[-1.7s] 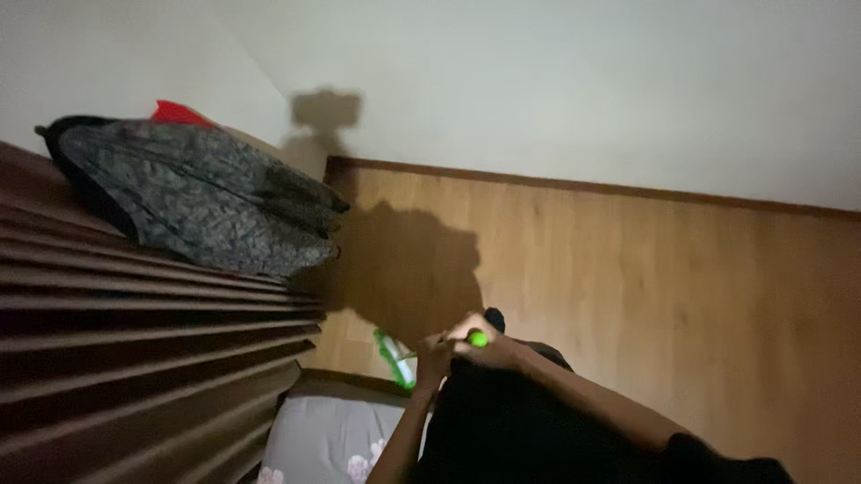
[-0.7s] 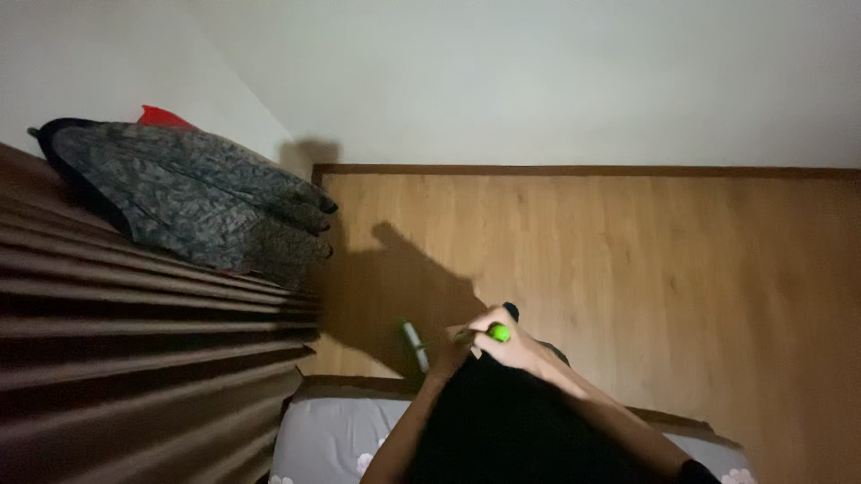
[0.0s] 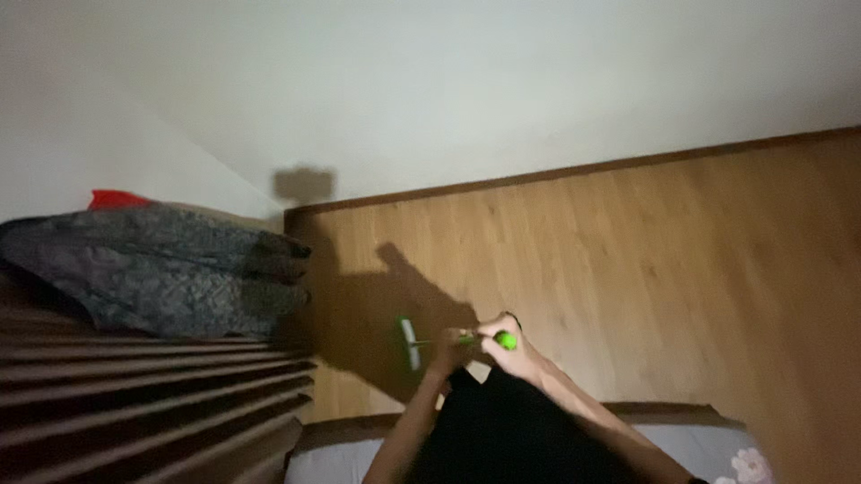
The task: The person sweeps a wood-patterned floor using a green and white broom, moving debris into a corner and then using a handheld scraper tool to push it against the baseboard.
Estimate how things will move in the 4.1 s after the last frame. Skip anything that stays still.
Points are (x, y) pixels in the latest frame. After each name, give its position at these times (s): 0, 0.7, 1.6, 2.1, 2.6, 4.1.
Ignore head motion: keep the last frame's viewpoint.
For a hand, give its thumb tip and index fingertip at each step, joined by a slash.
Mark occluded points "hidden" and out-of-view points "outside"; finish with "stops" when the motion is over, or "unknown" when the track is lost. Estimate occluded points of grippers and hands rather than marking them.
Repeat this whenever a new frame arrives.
green and white broom: (432, 342) (446, 316) (478, 270) (488, 272) (501, 247) (487, 214)
left hand: (481, 338)/(472, 337) (493, 313)/(484, 315) (519, 271)/(510, 275) (523, 268)/(522, 276) (534, 247)/(533, 250) (517, 230)/(515, 232)
right hand: (480, 339)/(491, 351) (491, 316)/(507, 320) (520, 263)/(530, 272) (527, 258)/(531, 260) (573, 209)/(575, 214) (549, 183)/(560, 189)

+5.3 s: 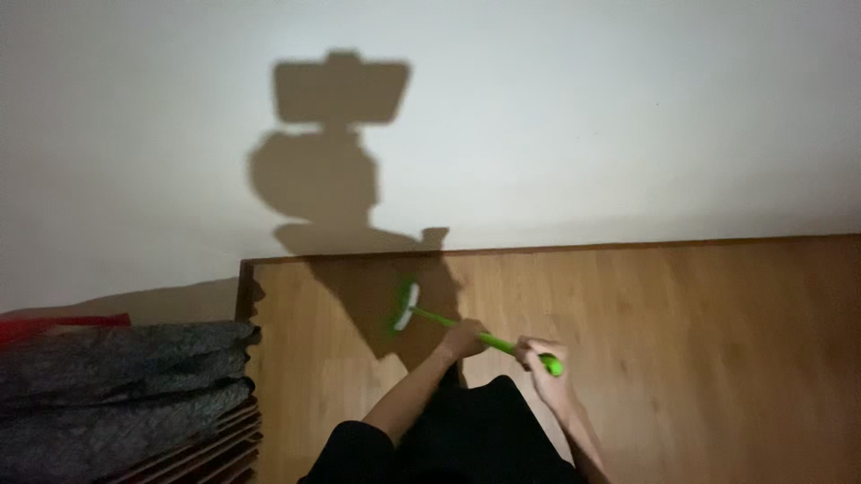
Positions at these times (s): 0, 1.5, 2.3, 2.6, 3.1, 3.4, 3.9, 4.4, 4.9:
green and white broom: (447, 323) (471, 330) (489, 320) (462, 347) (498, 307) (485, 346) (517, 328) (519, 376) (513, 412)
left hand: (490, 340)/(482, 343) (514, 356)/(501, 355) (529, 324)/(526, 320) (503, 340)/(497, 345) (528, 316)/(530, 309) (520, 336)/(517, 336) (549, 323)/(551, 320) (562, 370)/(548, 372) (553, 389)/(548, 388)
right hand: (526, 352)/(526, 364) (549, 370)/(551, 388) (574, 345)/(579, 361) (537, 343)/(533, 347) (569, 336)/(571, 346) (581, 336)/(574, 341) (594, 339)/(601, 351) (592, 390)/(589, 383) (602, 397)/(603, 391)

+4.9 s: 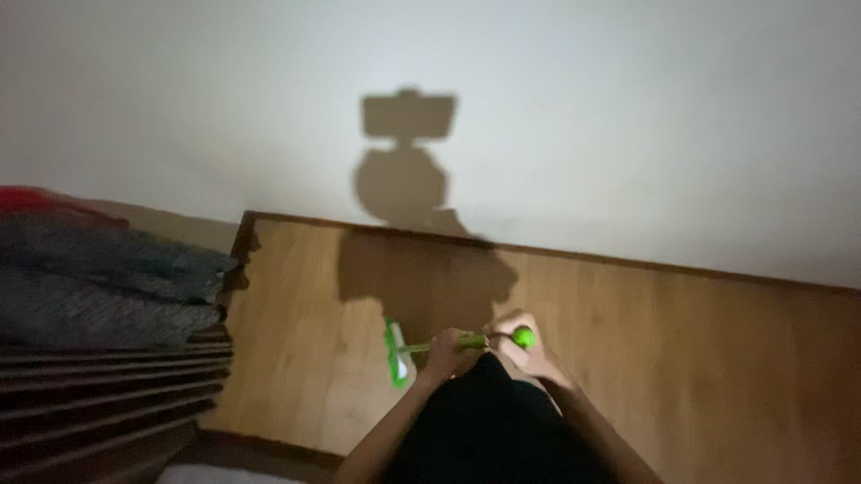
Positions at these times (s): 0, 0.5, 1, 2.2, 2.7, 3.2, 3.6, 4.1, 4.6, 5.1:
green and white broom: (426, 347) (414, 365) (369, 439) (380, 425) (354, 455) (384, 412) (362, 468) (403, 437) (423, 477) (455, 470)
left hand: (475, 343)/(471, 343) (468, 361)/(461, 361) (416, 418)/(423, 408) (427, 429)/(433, 417) (405, 429)/(416, 422) (434, 419)/(420, 417) (420, 441)/(419, 439) (450, 420)/(448, 425) (474, 476)/(475, 465) (496, 446)/(486, 455)
right hand: (498, 335)/(501, 331) (449, 368)/(447, 366) (414, 415)/(429, 421) (403, 467)/(408, 442) (415, 427)/(416, 413) (413, 446)/(427, 435) (409, 453)/(430, 460) (444, 463)/(443, 448) outside (520, 478)/(519, 477)

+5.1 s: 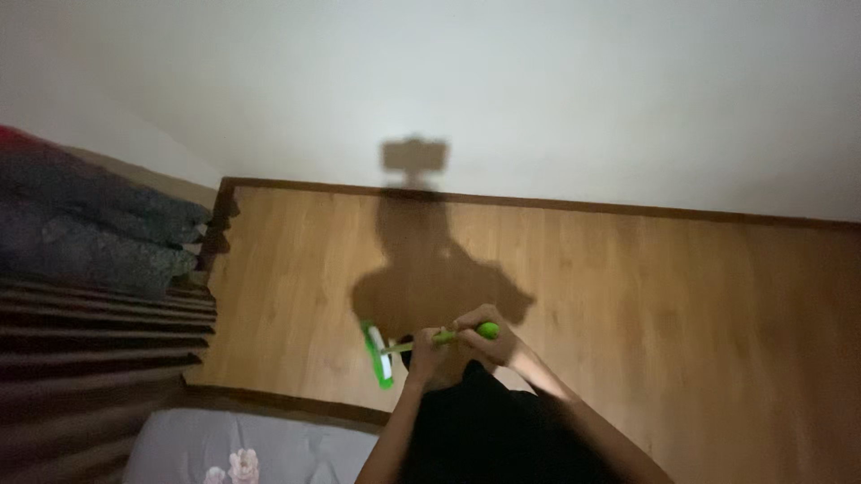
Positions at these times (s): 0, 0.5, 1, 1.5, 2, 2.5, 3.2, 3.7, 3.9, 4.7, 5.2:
green and white broom: (406, 347) (433, 334) (456, 350) (448, 315) (378, 307) (394, 291) (356, 326) (392, 313) (400, 312) (381, 281) (422, 272)
left hand: (449, 335)/(440, 344) (478, 354)/(475, 345) (502, 335)/(496, 345) (493, 328)/(490, 322) (412, 303)/(418, 303) (429, 315)/(428, 320) (410, 339)/(408, 339) (452, 307)/(445, 319) (453, 307)/(447, 313) (441, 293)/(436, 289) (464, 281)/(461, 279)
right hand: (458, 336)/(458, 337) (453, 365)/(464, 360) (520, 335)/(515, 330) (468, 340)/(466, 326) (424, 318)/(425, 320) (363, 323)/(373, 319) (368, 344)/(389, 350) (429, 316)/(438, 324) (432, 284)/(434, 306) (468, 278)/(475, 294) (471, 261)/(480, 277)

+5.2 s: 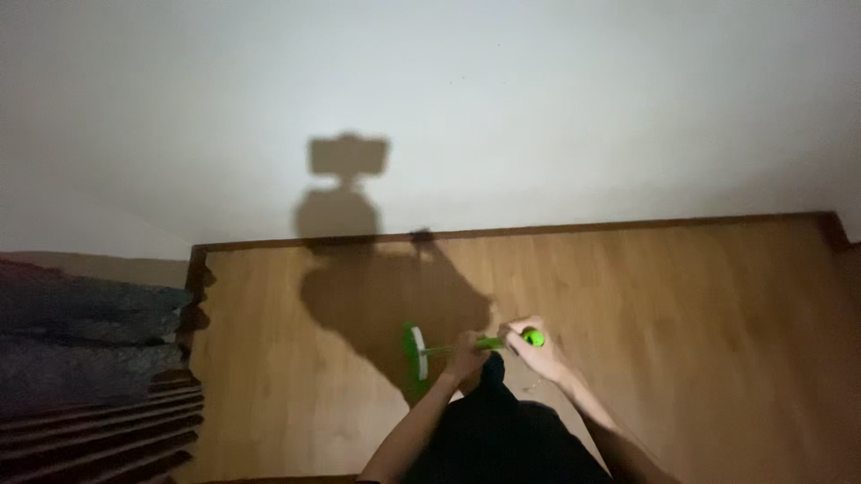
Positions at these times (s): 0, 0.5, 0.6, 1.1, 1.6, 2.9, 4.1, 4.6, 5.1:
green and white broom: (449, 350) (458, 321) (470, 321) (473, 318) (501, 289) (473, 276) (523, 282) (525, 286) (513, 296)
left hand: (491, 349)/(487, 347) (497, 317)/(489, 320) (513, 325)/(505, 329) (518, 321)/(507, 319) (535, 293)/(534, 295) (509, 290)/(501, 289) (546, 312)/(543, 312) (543, 315)/(541, 309) (544, 326)/(538, 323)
right hand: (505, 337)/(516, 353) (522, 305)/(529, 321) (536, 307)/(545, 324) (547, 298)/(552, 310) (559, 276)/(566, 291) (529, 296)/(534, 304) (602, 308)/(605, 321) (583, 309)/(585, 323) (589, 323)/(588, 336)

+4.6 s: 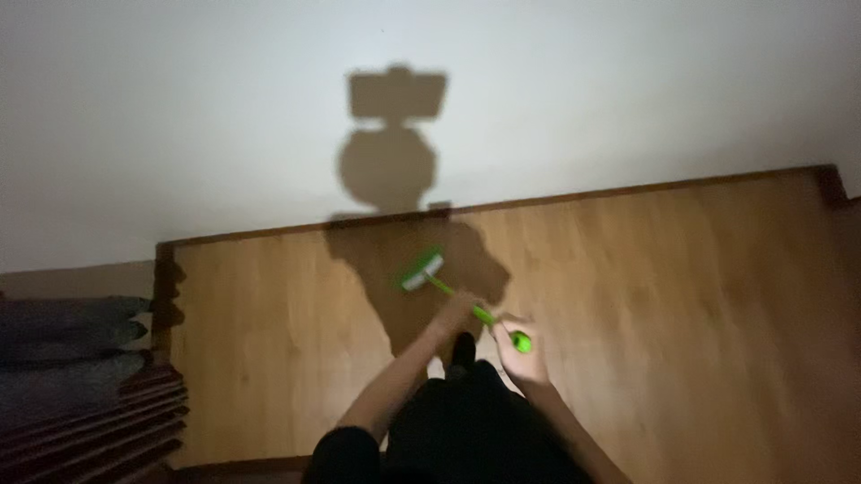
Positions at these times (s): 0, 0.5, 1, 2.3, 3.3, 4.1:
green and white broom: (452, 293) (437, 306) (433, 329) (363, 478) outside outside
left hand: (481, 316)/(480, 310) (482, 328)/(477, 323) (474, 342)/(477, 338) (418, 440)/(409, 444) (432, 477)/(432, 470) (460, 460)/(455, 461)
right hand: (495, 327)/(497, 342) (493, 347)/(492, 360) (472, 361)/(474, 376) outside outside outside

